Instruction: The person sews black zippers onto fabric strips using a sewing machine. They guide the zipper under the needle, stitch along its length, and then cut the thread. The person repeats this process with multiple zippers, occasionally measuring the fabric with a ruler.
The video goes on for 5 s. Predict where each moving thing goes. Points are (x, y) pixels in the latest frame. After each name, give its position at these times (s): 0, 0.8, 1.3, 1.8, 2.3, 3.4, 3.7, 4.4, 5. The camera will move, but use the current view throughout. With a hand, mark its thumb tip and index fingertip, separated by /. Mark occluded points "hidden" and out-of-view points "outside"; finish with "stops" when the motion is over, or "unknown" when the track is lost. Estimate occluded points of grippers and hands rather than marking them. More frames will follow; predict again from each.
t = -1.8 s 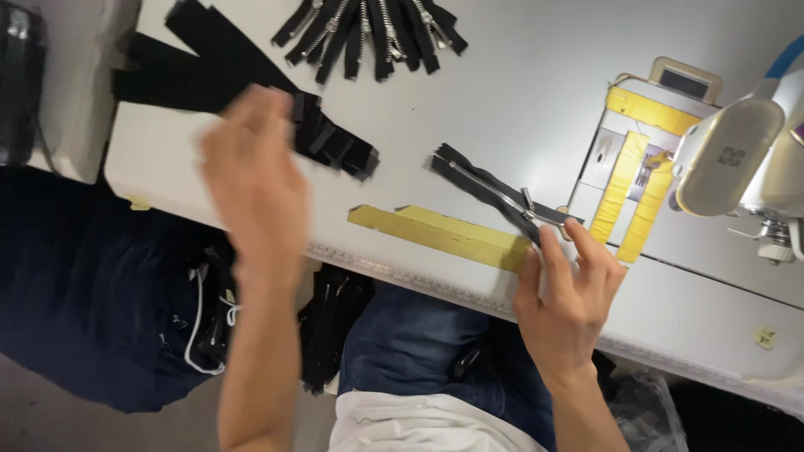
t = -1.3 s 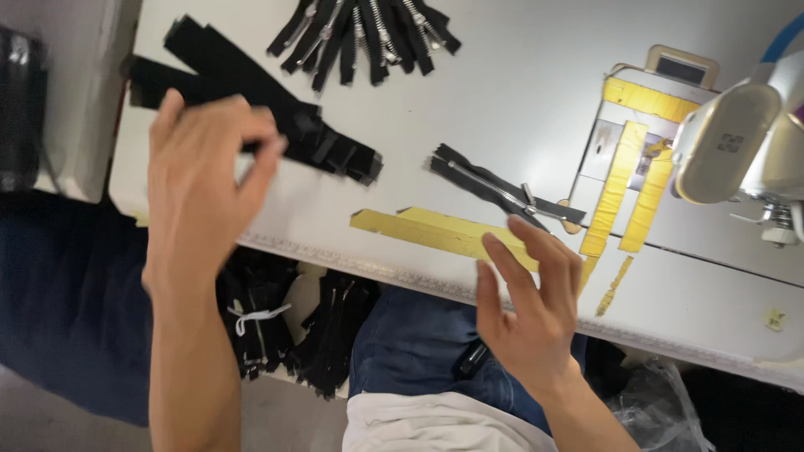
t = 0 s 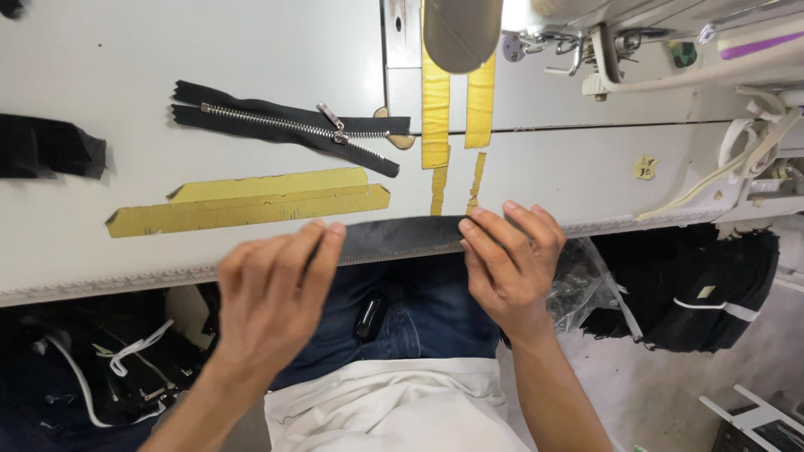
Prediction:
black fabric strip: (392, 237) (373, 216) (361, 218) (370, 216) (365, 215) (373, 222) stops
left hand: (324, 241)/(338, 227) (303, 230)/(294, 232) (290, 218)/(274, 225) (283, 211)/(268, 224) (283, 213)/(266, 228) (342, 270)/(357, 232) (368, 252)/(356, 227) (367, 255)/(370, 227) (375, 251)/(372, 221)
right hand: (467, 233)/(461, 226) (470, 217)/(470, 217) (466, 212)/(469, 218) (468, 211)/(471, 217) (466, 212)/(478, 215) (454, 260)/(417, 229) (448, 256)/(413, 225) (456, 252)/(428, 225) (442, 252)/(410, 221)

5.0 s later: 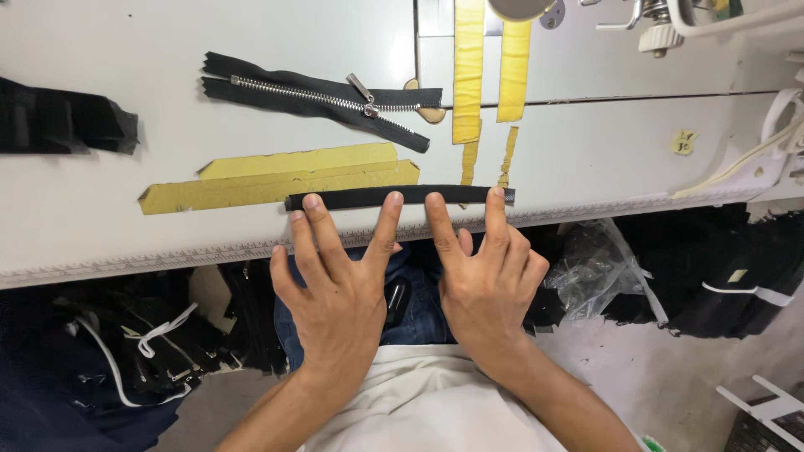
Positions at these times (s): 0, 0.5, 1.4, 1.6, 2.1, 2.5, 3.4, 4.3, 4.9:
black zipper with silver teeth: (320, 98) (320, 98) (320, 98) (320, 98) (320, 98) (320, 98) (309, 90) (349, 130) (369, 127)
black fabric strip: (401, 195) (396, 196) (399, 197) (401, 195) (397, 191) (396, 193) (249, 133) (338, 170) (406, 235)
left hand: (398, 229)/(397, 196) (363, 231)/(388, 198) (324, 230)/(294, 196) (386, 234)/(342, 210) (418, 237)/(425, 200) (338, 230)/(315, 195) (284, 170)/(279, 134) (330, 196)/(331, 161) (384, 272)/(412, 230)
right hand: (467, 229)/(436, 197) (502, 236)/(482, 197) (495, 229)/(486, 198) (499, 235)/(484, 198) (490, 234)/(474, 195) (484, 225)/(472, 194) (363, 112)/(370, 82) (456, 150)/(444, 141) (467, 234)/(462, 211)

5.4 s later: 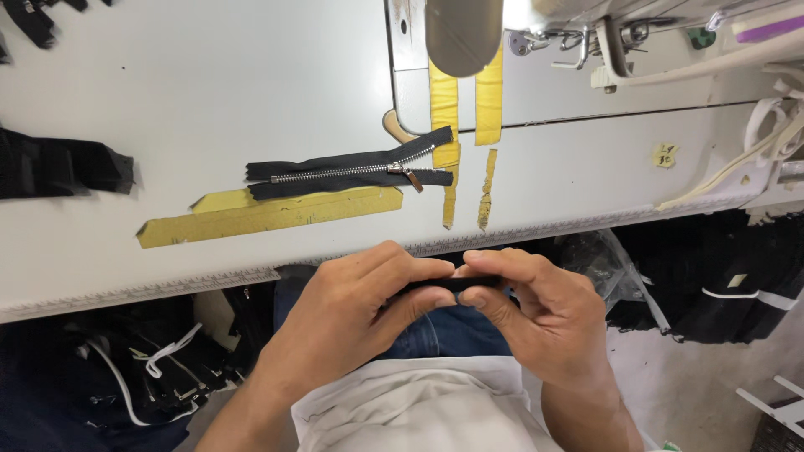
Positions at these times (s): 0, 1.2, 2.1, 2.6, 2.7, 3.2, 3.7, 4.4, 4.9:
black zipper with silver teeth: (350, 172) (321, 156) (381, 140) (400, 128) (397, 128) (382, 134) (376, 70) (380, 42) (379, 34)
black fabric strip: (421, 284) (330, 182) (373, 157) (388, 149) (383, 149) (376, 153) (369, 88) (375, 65) (375, 58)
left hand: (443, 299)/(451, 271) (394, 140)/(379, 157) (462, 146)/(471, 158) (479, 147)/(489, 142) (478, 148)/(488, 141) (466, 151)/(467, 144) (434, 55)/(406, 77) (391, 39)/(386, 18) (393, 28)/(384, 8)
right hand: (467, 297)/(473, 260) (437, 136)/(435, 121) (486, 155)/(489, 138) (496, 159)/(516, 115) (497, 160)/(517, 116) (493, 155)/(512, 121) (487, 79)/(497, 70) (498, 84)/(475, 51) (502, 81)/(484, 58)

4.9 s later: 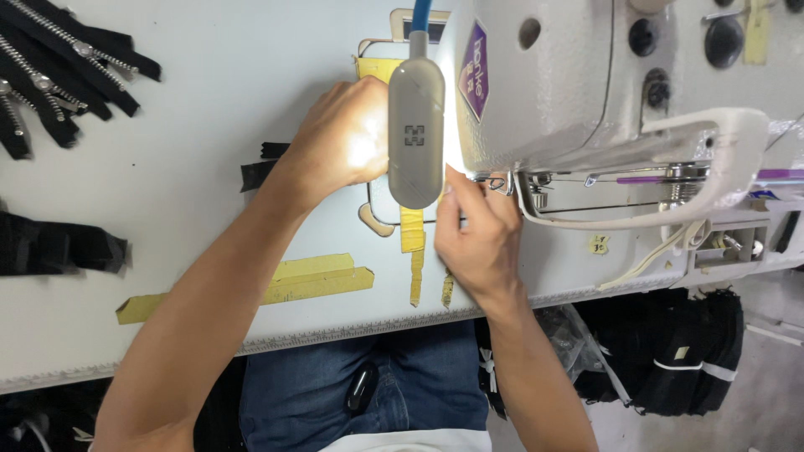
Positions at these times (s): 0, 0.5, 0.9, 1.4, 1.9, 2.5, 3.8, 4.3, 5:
black zipper with silver teeth: (361, 154) (360, 152) (357, 150) (359, 150) (358, 148) (357, 141) (371, 293) (374, 302) (358, 246)
black fabric strip: (357, 167) (358, 166) (355, 164) (354, 164) (354, 162) (353, 157) (365, 293) (372, 301) (354, 240)
left hand: (372, 144)/(366, 132) (369, 136)/(367, 124) (381, 137)/(372, 132) (382, 142)/(370, 126) (385, 138)/(388, 146) (375, 128)/(367, 115) (416, 301)/(410, 293) (420, 308)/(413, 306) (392, 243)/(363, 253)
right hand: (461, 190)/(446, 171) (483, 179)/(480, 182) (503, 184)/(489, 212) (494, 180)/(493, 196) (483, 181)/(491, 176) (479, 182)/(485, 188) (456, 292)/(441, 280) (459, 299)/(451, 290) (456, 261)/(456, 269)

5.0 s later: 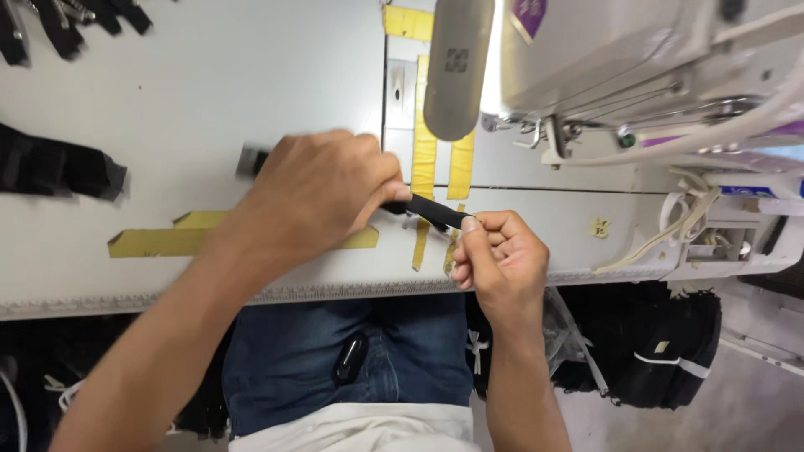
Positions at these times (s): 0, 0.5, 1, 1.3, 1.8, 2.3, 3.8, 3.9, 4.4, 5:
black zipper with silver teeth: (371, 195) (406, 227) (427, 239) (441, 210) (429, 208) (433, 203) (434, 207) (433, 205) (439, 206) (442, 200)
black fabric strip: (367, 188) (413, 223) (434, 232) (453, 211) (441, 203) (445, 199) (445, 200) (444, 199) (448, 200) (452, 195)
left hand: (407, 193)/(375, 201) (426, 235)/(414, 216) (388, 226)/(384, 230) (455, 147)/(419, 149) (420, 135)/(405, 136) (444, 128)/(424, 145) (443, 174)/(435, 140) (442, 173)/(435, 140) (442, 168)/(434, 153) (439, 136)/(442, 117)
right hand: (467, 219)/(466, 228) (487, 172)/(480, 179) (534, 265)/(529, 267) (463, 309)/(454, 312) (429, 302)/(428, 313) (469, 158)/(476, 138) (456, 141)/(471, 152) (460, 140)/(461, 140) (459, 177)/(450, 139) (458, 179)/(454, 130)

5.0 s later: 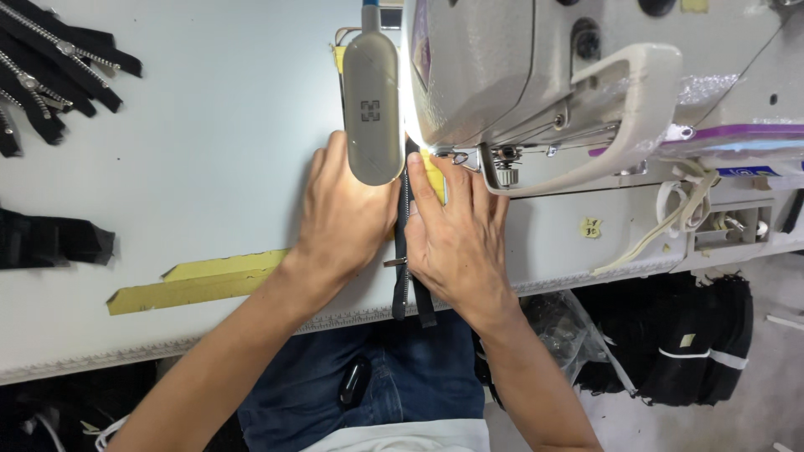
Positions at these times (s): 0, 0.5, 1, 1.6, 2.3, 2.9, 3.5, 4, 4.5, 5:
black zipper with silver teeth: (406, 230) (401, 218) (400, 218) (407, 221) (404, 218) (406, 220) (408, 210) (410, 211) (419, 216) (424, 220)
black fabric strip: (416, 223) (411, 212) (410, 212) (417, 214) (416, 214) (417, 218) (420, 204) (421, 207) (430, 215) (431, 220)
left hand: (394, 169)/(394, 151) (396, 179)/(389, 171) (390, 173)/(385, 167) (402, 183)/(402, 164) (397, 216)/(401, 191) (404, 244)/(408, 222) (413, 228)/(416, 200) (399, 211)/(410, 193) (417, 207)/(424, 192) (415, 203)/(409, 198)
right hand: (419, 207)/(410, 161) (413, 201)/(412, 158) (405, 206)/(411, 151) (414, 196)/(408, 158) (424, 262)/(438, 232) (420, 315)/(416, 295) (443, 235)/(435, 216) (420, 237)/(432, 213) (460, 250)/(460, 229) (456, 183)/(443, 173)

